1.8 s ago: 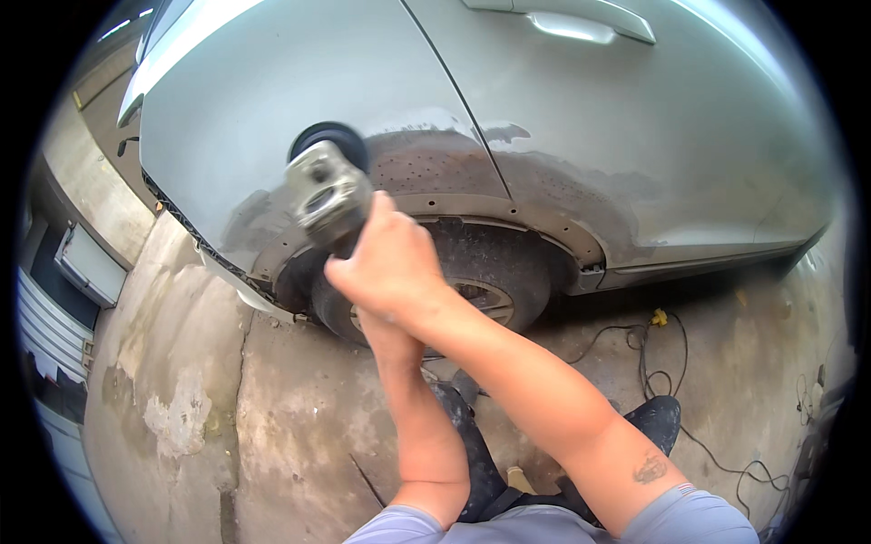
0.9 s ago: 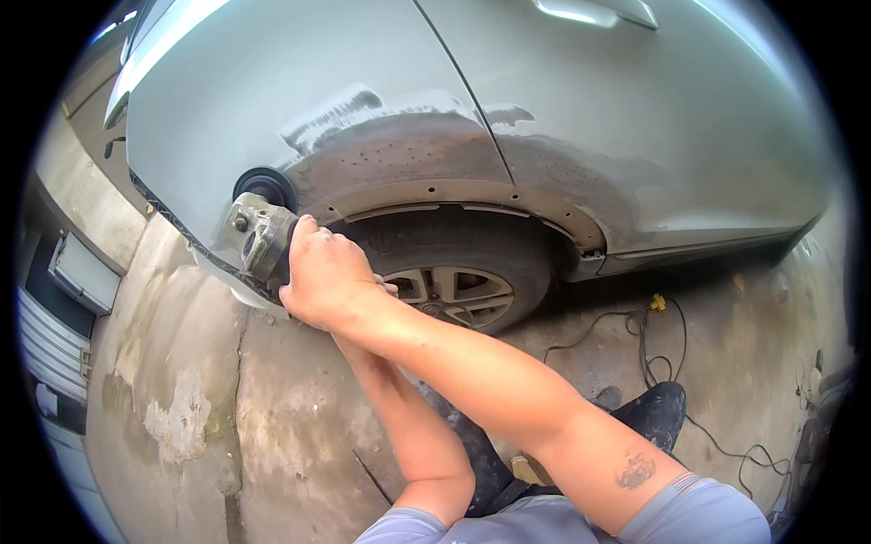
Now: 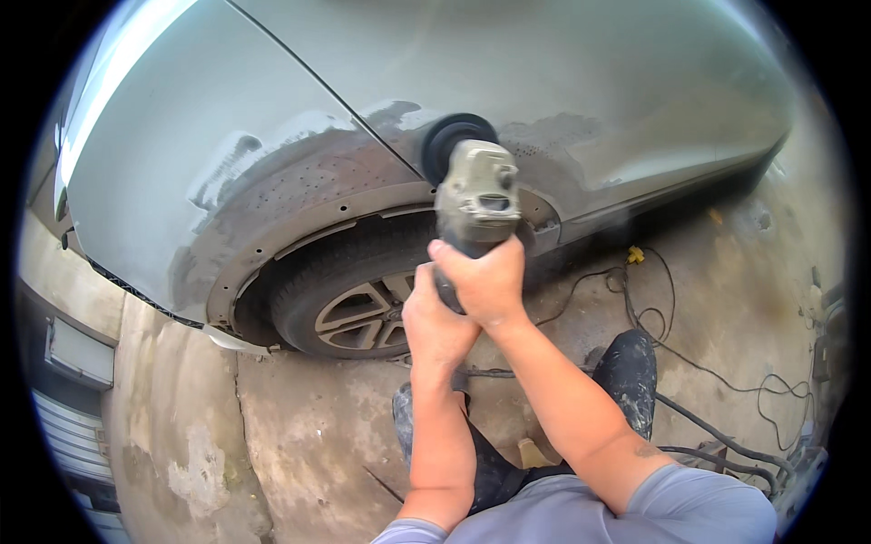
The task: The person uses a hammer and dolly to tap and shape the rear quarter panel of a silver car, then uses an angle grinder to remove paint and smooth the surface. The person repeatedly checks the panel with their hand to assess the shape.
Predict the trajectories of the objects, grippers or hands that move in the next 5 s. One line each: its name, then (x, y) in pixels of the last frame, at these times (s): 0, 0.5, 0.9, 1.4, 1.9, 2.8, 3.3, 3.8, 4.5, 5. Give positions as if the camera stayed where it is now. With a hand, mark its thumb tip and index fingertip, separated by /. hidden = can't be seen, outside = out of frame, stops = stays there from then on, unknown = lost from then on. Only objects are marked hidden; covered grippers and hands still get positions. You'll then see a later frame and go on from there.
angle grinder with black disc: (476, 201) (344, 236) (305, 257) (363, 234) (406, 193) (546, 193) (470, 192) (504, 202) (551, 205) (550, 203)
left hand: (474, 290)/(437, 265) (433, 287)/(396, 263) (408, 294)/(367, 275) (425, 289)/(399, 268) (458, 274)/(428, 247) (531, 266)/(499, 242) (492, 279)/(460, 252) (504, 283)/(474, 256) (537, 279)/(506, 249) (543, 269)/(517, 249)
right hand: (427, 245)/(438, 223) (367, 274)/(385, 221) (337, 289)/(347, 242) (375, 278)/(387, 233) (416, 244)/(431, 206) (516, 220)/(519, 206) (456, 234)/(469, 202) (478, 234)/(489, 209) (519, 227)/(531, 209) (534, 230)/(536, 215)

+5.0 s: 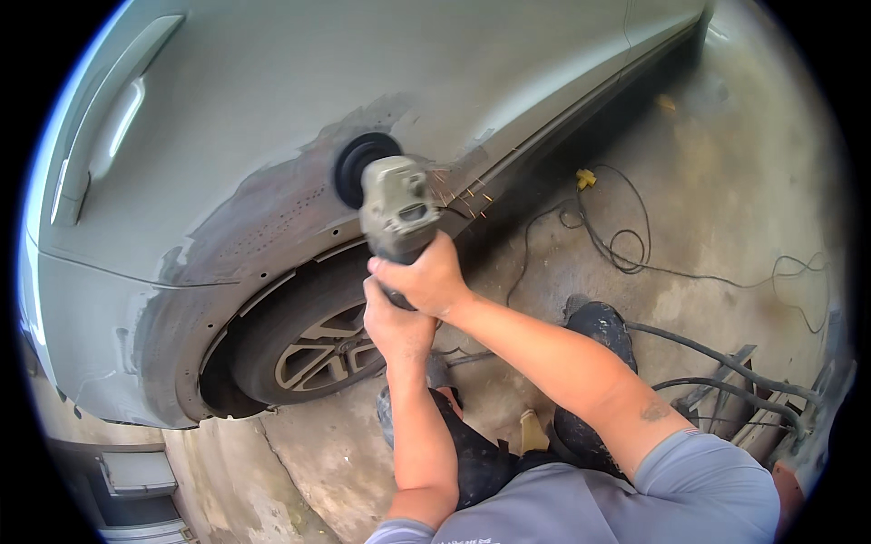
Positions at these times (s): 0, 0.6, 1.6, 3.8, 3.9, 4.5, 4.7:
angle grinder with black disc: (399, 211) (413, 191) (406, 182) (304, 271) (307, 268) (404, 225) (438, 223)
left hand: (426, 282)/(390, 272) (443, 261)/(395, 246) (458, 253)/(418, 241) (398, 306)/(358, 293) (396, 307)/(353, 294) (435, 302)/(399, 296) (439, 298)/(406, 288)
right hand: (376, 264)/(380, 239) (393, 249)/(395, 215) (401, 242)/(402, 205) (325, 311)/(327, 261) (318, 315)/(319, 262) (377, 273)/(383, 257) (406, 253)/(412, 245)

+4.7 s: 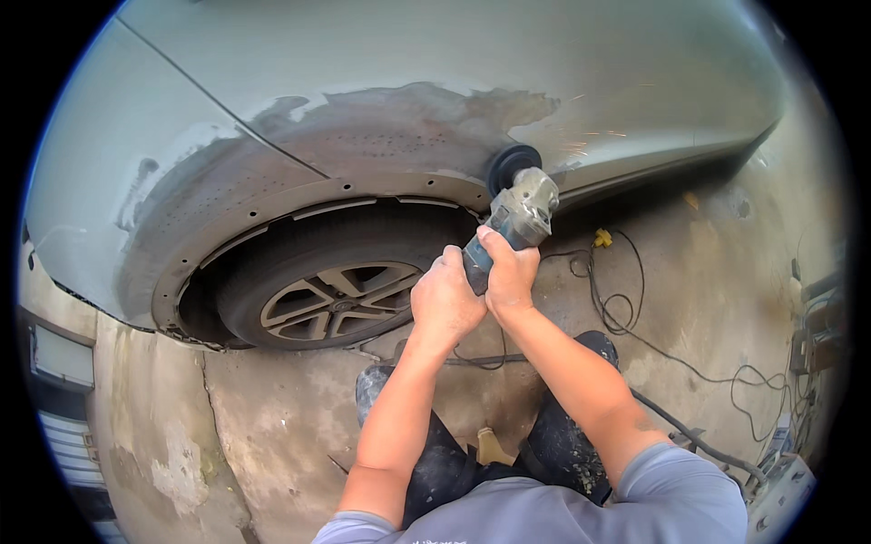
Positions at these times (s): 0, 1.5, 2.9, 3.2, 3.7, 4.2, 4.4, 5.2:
angle grinder with black disc: (517, 218) (424, 221) (457, 219) (478, 225) (445, 222) (455, 226) (461, 229) (461, 241)
left hand: (485, 285)/(458, 265) (423, 277)/(396, 262) (452, 269)/(427, 252) (462, 270)/(439, 254) (469, 277)/(443, 256) (467, 277)/(445, 258) (467, 275)/(446, 257) (453, 283)/(432, 266)
right hand: (483, 231)/(488, 227) (391, 261)/(399, 236) (433, 249)/(443, 225) (458, 245)/(464, 229) (453, 251)/(461, 224) (457, 254)/(463, 229) (457, 254)/(461, 234) (453, 261)/(457, 243)

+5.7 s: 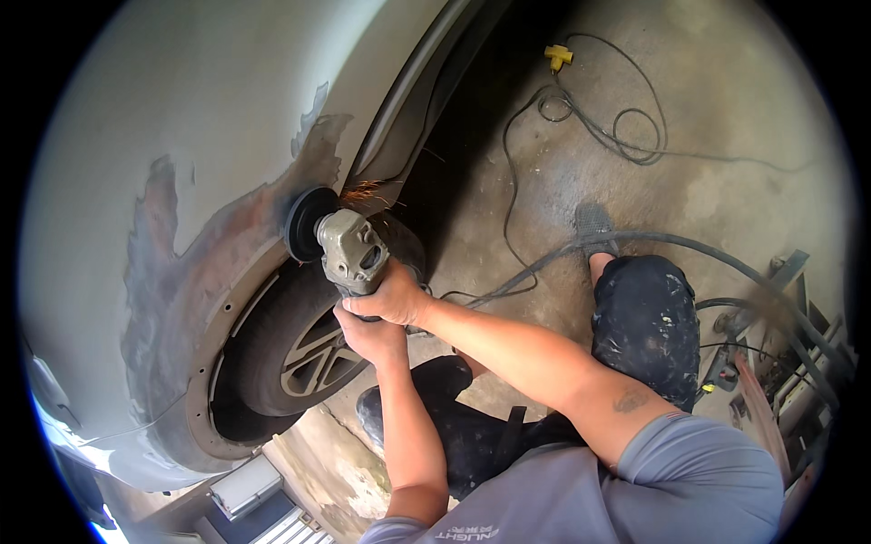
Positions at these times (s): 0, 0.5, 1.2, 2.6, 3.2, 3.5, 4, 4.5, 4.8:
angle grinder with black disc: (352, 253) (360, 204) (379, 196) (312, 297) (264, 372) (277, 336) (252, 373) (259, 335) (236, 424)
left hand: (384, 288)/(356, 295) (387, 259)/(354, 262) (393, 255)/(362, 257) (354, 328)/(324, 330) (321, 351)/(301, 356) (335, 347)/(310, 350) (307, 366)/(288, 369) (318, 354)/(297, 354) (279, 402)/(264, 394)
right hand: (347, 299)/(343, 264) (346, 262)/(345, 236) (354, 254)/(352, 227) (302, 373)/(287, 335) (279, 409)/(250, 376) (289, 393)/(272, 365) (271, 414)/(245, 383) (273, 390)/(263, 364) (263, 442)/(228, 420)

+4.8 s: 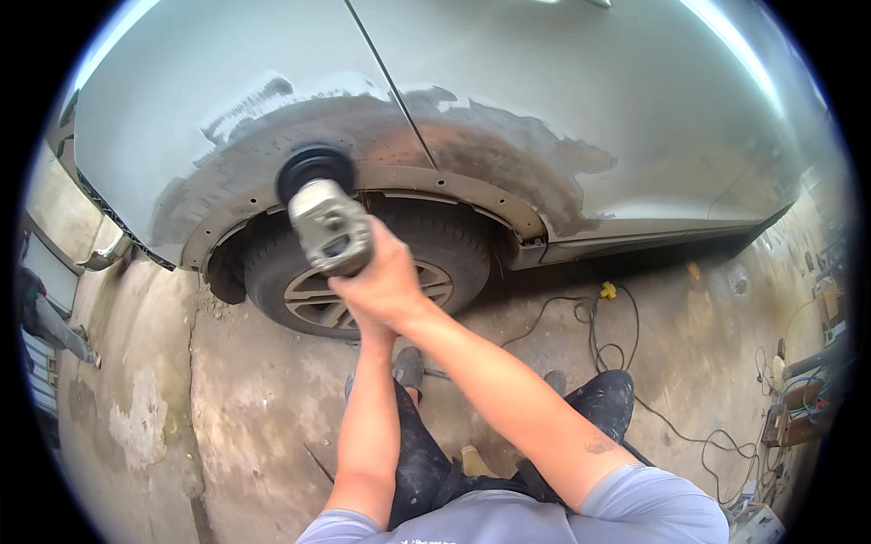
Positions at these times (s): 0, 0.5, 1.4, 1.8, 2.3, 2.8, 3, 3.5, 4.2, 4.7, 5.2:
angle grinder with black disc: (329, 230) (355, 221) (404, 215) (351, 205) (275, 223) (264, 225) (182, 253) (192, 231) (213, 187) (205, 193) (167, 256)
left hand: (413, 269)/(382, 250) (396, 273)/(370, 254) (397, 271)/(373, 256) (371, 266)/(345, 250) (331, 269)/(312, 249) (324, 271)/(292, 244) (243, 273)/(237, 254) (254, 285)/(253, 265) (276, 272)/(270, 254) (273, 275)/(262, 254) (220, 301)/(220, 286)
right hand: (338, 270)/(349, 219) (340, 261)/(356, 221) (359, 253)/(370, 237) (310, 254)/(327, 222) (270, 270)/(278, 228) (259, 271)/(269, 228) (205, 293)/(215, 258) (201, 285)/(226, 246) (208, 253)/(235, 219) (202, 253)/(223, 222) (176, 302)/(198, 273)

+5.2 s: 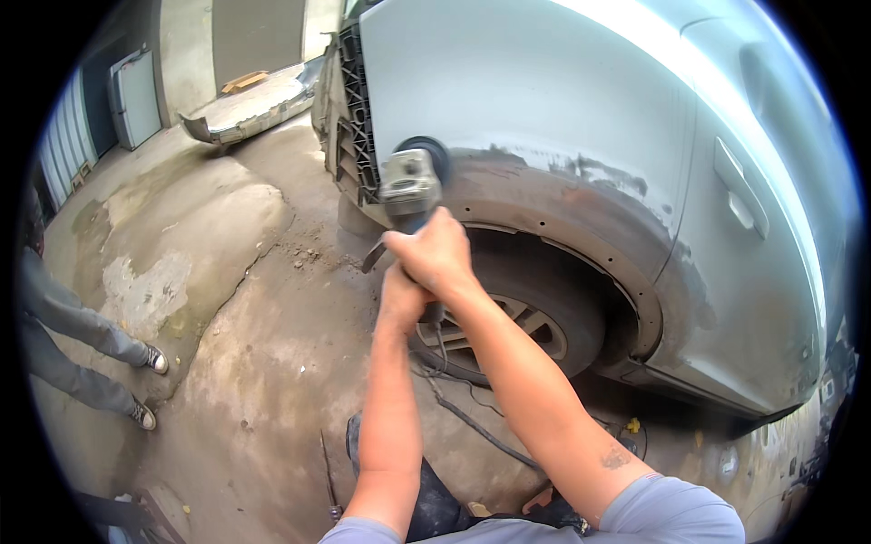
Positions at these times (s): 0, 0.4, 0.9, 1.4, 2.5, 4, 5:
angle grinder with black disc: (411, 189) (395, 191) (405, 193) (389, 195) (417, 188) (433, 223) (480, 232)
left hand: (441, 268)/(437, 255) (437, 264)/(437, 246) (442, 260)/(446, 249) (438, 269)/(438, 251) (453, 263)/(451, 249) (463, 281)/(457, 265) (487, 291)/(478, 269)
right hand: (399, 236)/(430, 229) (391, 232)/(421, 219) (400, 241)/(434, 223) (390, 240)/(417, 229) (407, 234)/(441, 223) (420, 262)/(447, 242) (452, 261)/(474, 242)

